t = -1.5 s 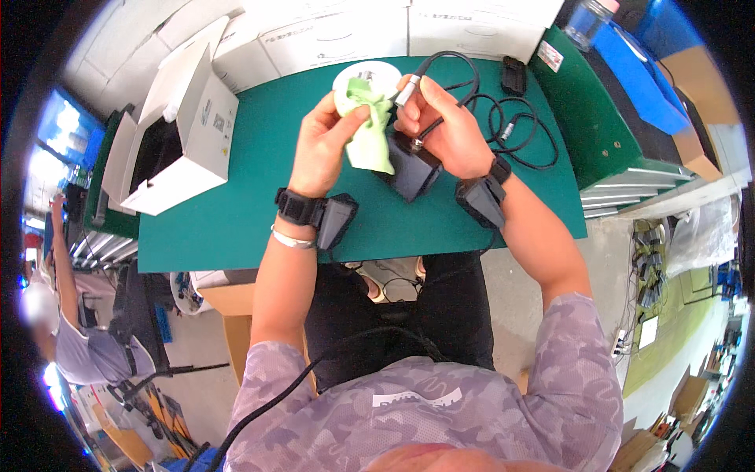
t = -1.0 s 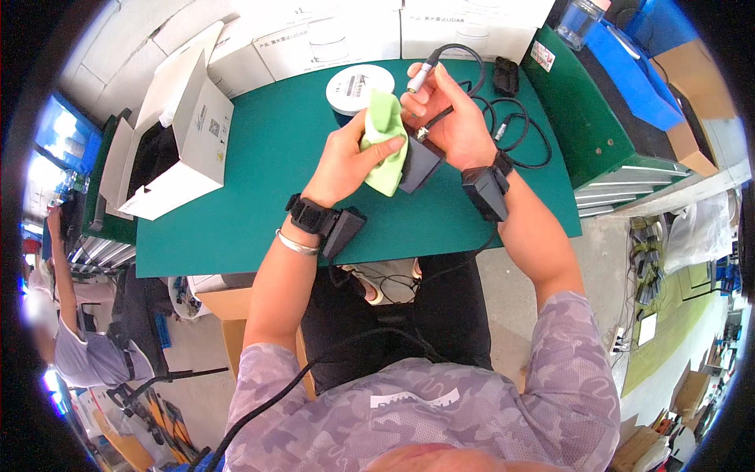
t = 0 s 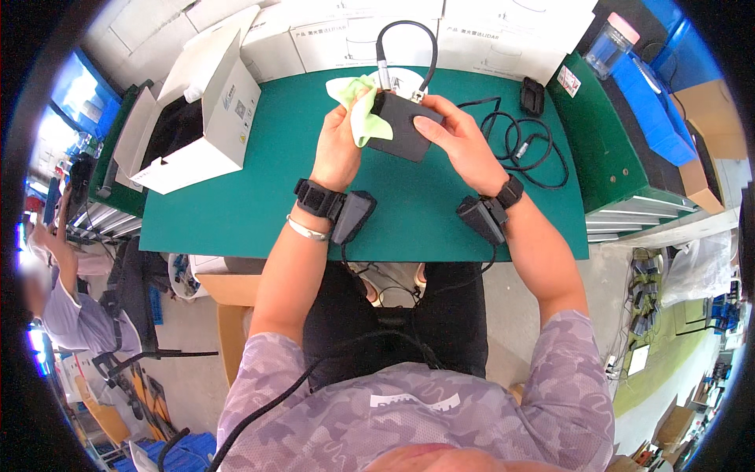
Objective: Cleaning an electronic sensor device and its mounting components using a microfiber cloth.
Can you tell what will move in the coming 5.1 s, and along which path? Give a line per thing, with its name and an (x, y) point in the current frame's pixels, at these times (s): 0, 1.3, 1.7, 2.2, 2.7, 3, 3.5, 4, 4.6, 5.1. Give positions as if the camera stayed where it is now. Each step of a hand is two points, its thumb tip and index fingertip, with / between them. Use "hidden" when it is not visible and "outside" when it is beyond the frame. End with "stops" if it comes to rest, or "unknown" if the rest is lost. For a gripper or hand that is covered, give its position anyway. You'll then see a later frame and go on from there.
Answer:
light green microfiber cloth: (362, 109) (364, 106) (378, 114) (376, 115) (378, 113) (386, 117) (415, 133) (410, 122) (443, 150) (444, 153)
black interface box with short cable: (405, 126) (413, 119) (415, 121) (415, 120) (416, 121) (425, 109) (433, 93) (450, 102) (425, 101) (429, 101)
left hand: (363, 98)/(379, 89) (357, 91)/(361, 98) (375, 106)/(374, 106) (372, 110)/(366, 110) (374, 107)/(369, 107) (380, 111)/(375, 108) (400, 125)/(401, 115) (399, 115)/(406, 110) (432, 144)/(440, 136) (432, 145)/(440, 136)
right hand: (416, 122)/(409, 105) (426, 118)/(420, 93) (421, 122)/(417, 93) (419, 125)/(420, 97) (420, 124)/(419, 96) (434, 108)/(431, 84) (455, 93)/(447, 79) (473, 94)/(444, 86) (450, 102)/(439, 94) (447, 108)/(442, 97)

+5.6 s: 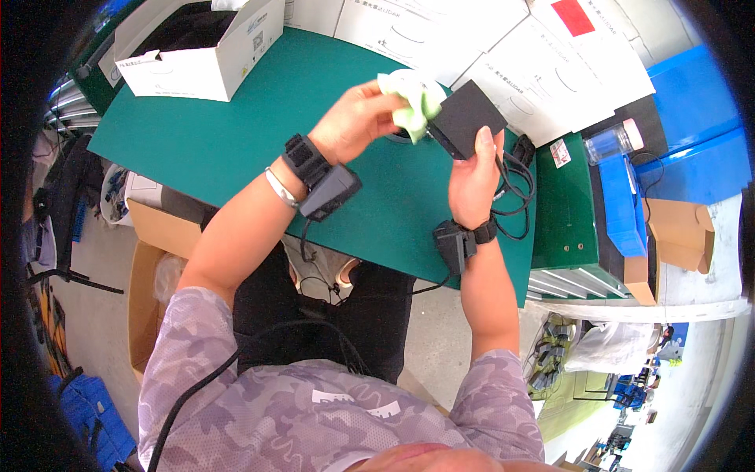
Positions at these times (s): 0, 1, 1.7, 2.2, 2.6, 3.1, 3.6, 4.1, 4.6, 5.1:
light green microfiber cloth: (409, 104) (419, 115) (423, 149) (429, 152) (426, 150) (423, 148) (407, 95) (431, 135) (428, 137) (423, 138)
black interface box with short cable: (466, 119) (470, 145) (469, 143) (464, 141) (460, 140) (460, 141) (467, 140) (457, 148) (456, 149) (452, 151)
left hand: (404, 101)/(414, 97) (413, 117)/(421, 102) (417, 145)/(437, 126) (431, 150)/(438, 148) (428, 147)/(441, 141) (420, 149)/(427, 135) (403, 89)/(408, 91) (427, 131)/(432, 127) (424, 135)/(433, 126) (414, 139)/(431, 129)
right hand: (487, 131)/(482, 112) (503, 135)/(468, 119) (499, 130)/(465, 116) (494, 130)/(463, 118) (494, 130)/(461, 118) (490, 127)/(458, 118) (500, 126)/(472, 120) (486, 130)/(454, 117) (484, 130)/(450, 119) (479, 129)/(446, 121)

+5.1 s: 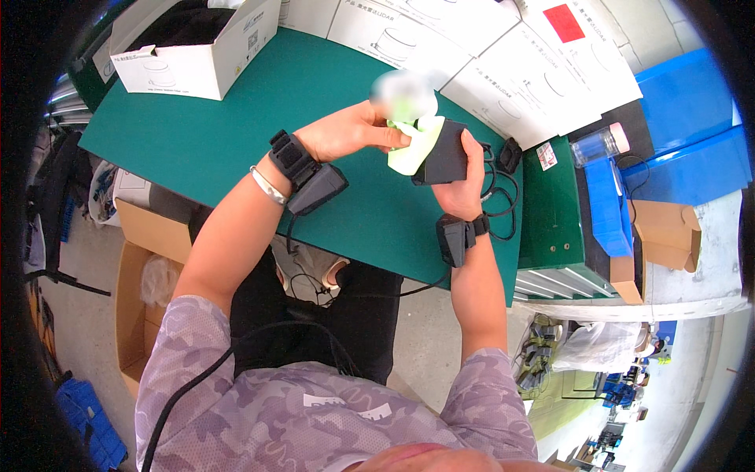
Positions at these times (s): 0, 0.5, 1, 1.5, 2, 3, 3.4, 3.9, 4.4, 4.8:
light green microfiber cloth: (415, 140) (415, 141) (415, 141) (415, 137) (413, 132) (392, 154) (387, 172) (403, 161) (396, 101) (397, 98)
black interface box with short cable: (442, 153) (442, 153) (446, 155) (424, 173) (398, 179) (374, 201) (383, 215) (396, 202) (429, 129) (429, 129)
left hand: (406, 141)/(423, 131) (410, 138)/(421, 130) (406, 139)/(421, 127) (409, 127)/(418, 133) (406, 132)/(410, 129) (384, 165)/(388, 163) (387, 188)/(393, 181) (390, 176)/(415, 164) (395, 110)/(409, 101) (393, 109)/(406, 99)
right hand: (470, 133)/(438, 124) (469, 133)/(439, 123) (473, 135)/(444, 126) (449, 144)/(423, 130) (435, 139)/(409, 143) (408, 148)/(398, 144) (412, 147)/(403, 135) (459, 147)/(425, 121) (423, 142)/(420, 118) (412, 146)/(421, 120)

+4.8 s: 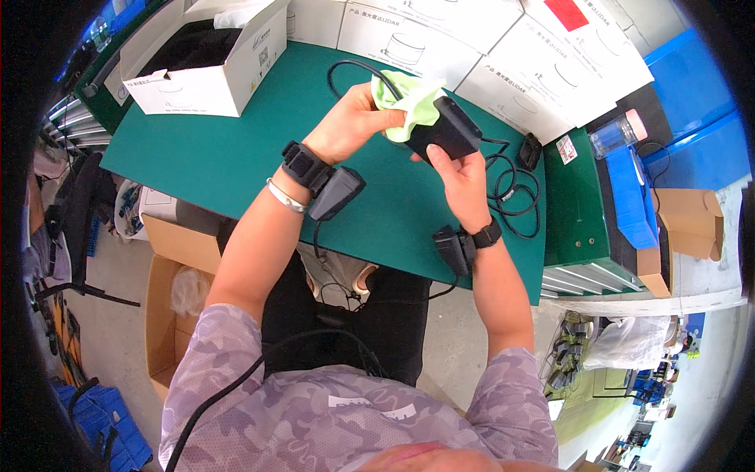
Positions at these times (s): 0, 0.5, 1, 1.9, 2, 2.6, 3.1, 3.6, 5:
light green microfiber cloth: (409, 104) (399, 98) (406, 102) (406, 99) (403, 93) (395, 91) (373, 78) (354, 67) (353, 66)
left hand: (406, 115)/(418, 103) (397, 100)/(407, 90) (401, 111)/(416, 100) (408, 106)/(423, 96) (396, 92)/(413, 81) (401, 85)/(415, 85) (373, 66)/(389, 61) (344, 54)/(359, 48) (344, 54)/(360, 50)
right hand: (429, 149)/(435, 123) (460, 144)/(439, 126) (454, 141)/(444, 121) (443, 143)/(441, 121) (443, 146)/(443, 123) (436, 148)/(440, 124) (436, 148)/(440, 126) (437, 144)/(435, 125) (445, 139)/(432, 133)

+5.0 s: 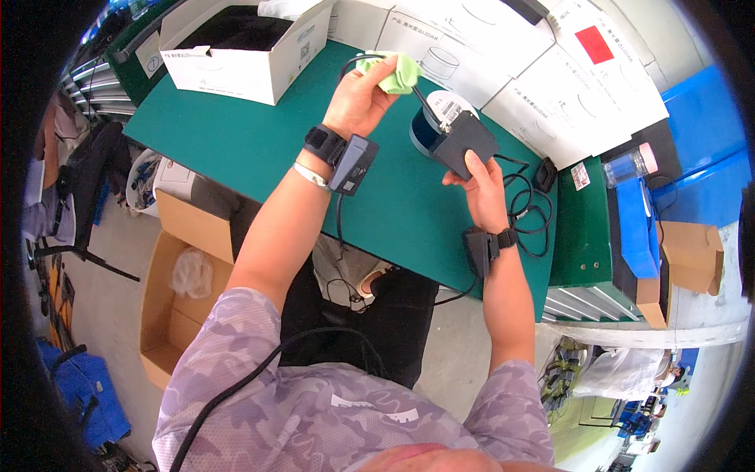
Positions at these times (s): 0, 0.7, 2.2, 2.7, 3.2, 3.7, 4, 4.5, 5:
light green microfiber cloth: (394, 73) (423, 91) (409, 111) (425, 149) (427, 161) (427, 149) (431, 161) (428, 143) (436, 120)
black interface box with short cable: (464, 145) (476, 141) (505, 141) (485, 151) (478, 151) stops
left hand: (388, 60)/(402, 58) (416, 81)/(430, 82) (425, 97)/(430, 106) (439, 147)/(441, 152) (445, 144)/(442, 157) (440, 123)/(438, 147) (448, 149)/(444, 163) (440, 126)/(443, 140) (442, 122)/(446, 111)
right hand: (472, 153)/(459, 147) (486, 151)/(471, 141) (520, 146)/(506, 137) (504, 148)/(482, 147) (495, 147)/(473, 149) (495, 147)/(472, 148) (489, 147)/(467, 148) (494, 148)/(473, 147) (489, 149)/(466, 145)

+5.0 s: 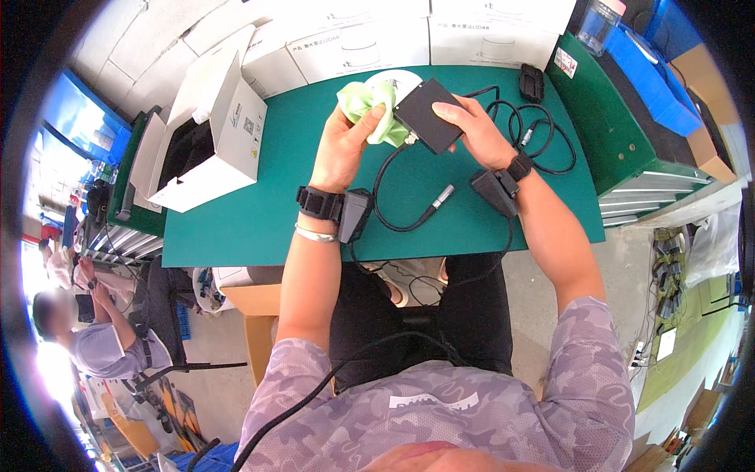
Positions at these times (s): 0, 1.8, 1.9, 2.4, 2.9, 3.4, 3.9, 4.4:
light green microfiber cloth: (375, 111) (381, 116) (391, 123) (383, 127) (404, 158) (393, 156) (381, 142) (377, 129)
black interface box with short cable: (432, 116) (424, 136) (428, 139) (425, 127) (432, 110) (433, 109) (460, 86) (482, 71)
left hand: (379, 110)/(380, 96) (380, 114)/(388, 103) (390, 120)/(396, 108) (377, 107)/(391, 104) (408, 135)/(421, 132) (403, 137)/(415, 133) (381, 121)/(394, 126) (371, 111)/(386, 113)
right hand: (438, 103)/(422, 111) (423, 124)/(415, 137) (423, 125)/(415, 137) (429, 112)/(417, 125) (439, 100)/(425, 106) (438, 99)/(426, 104) (473, 75)/(456, 82) (501, 62)/(484, 62)

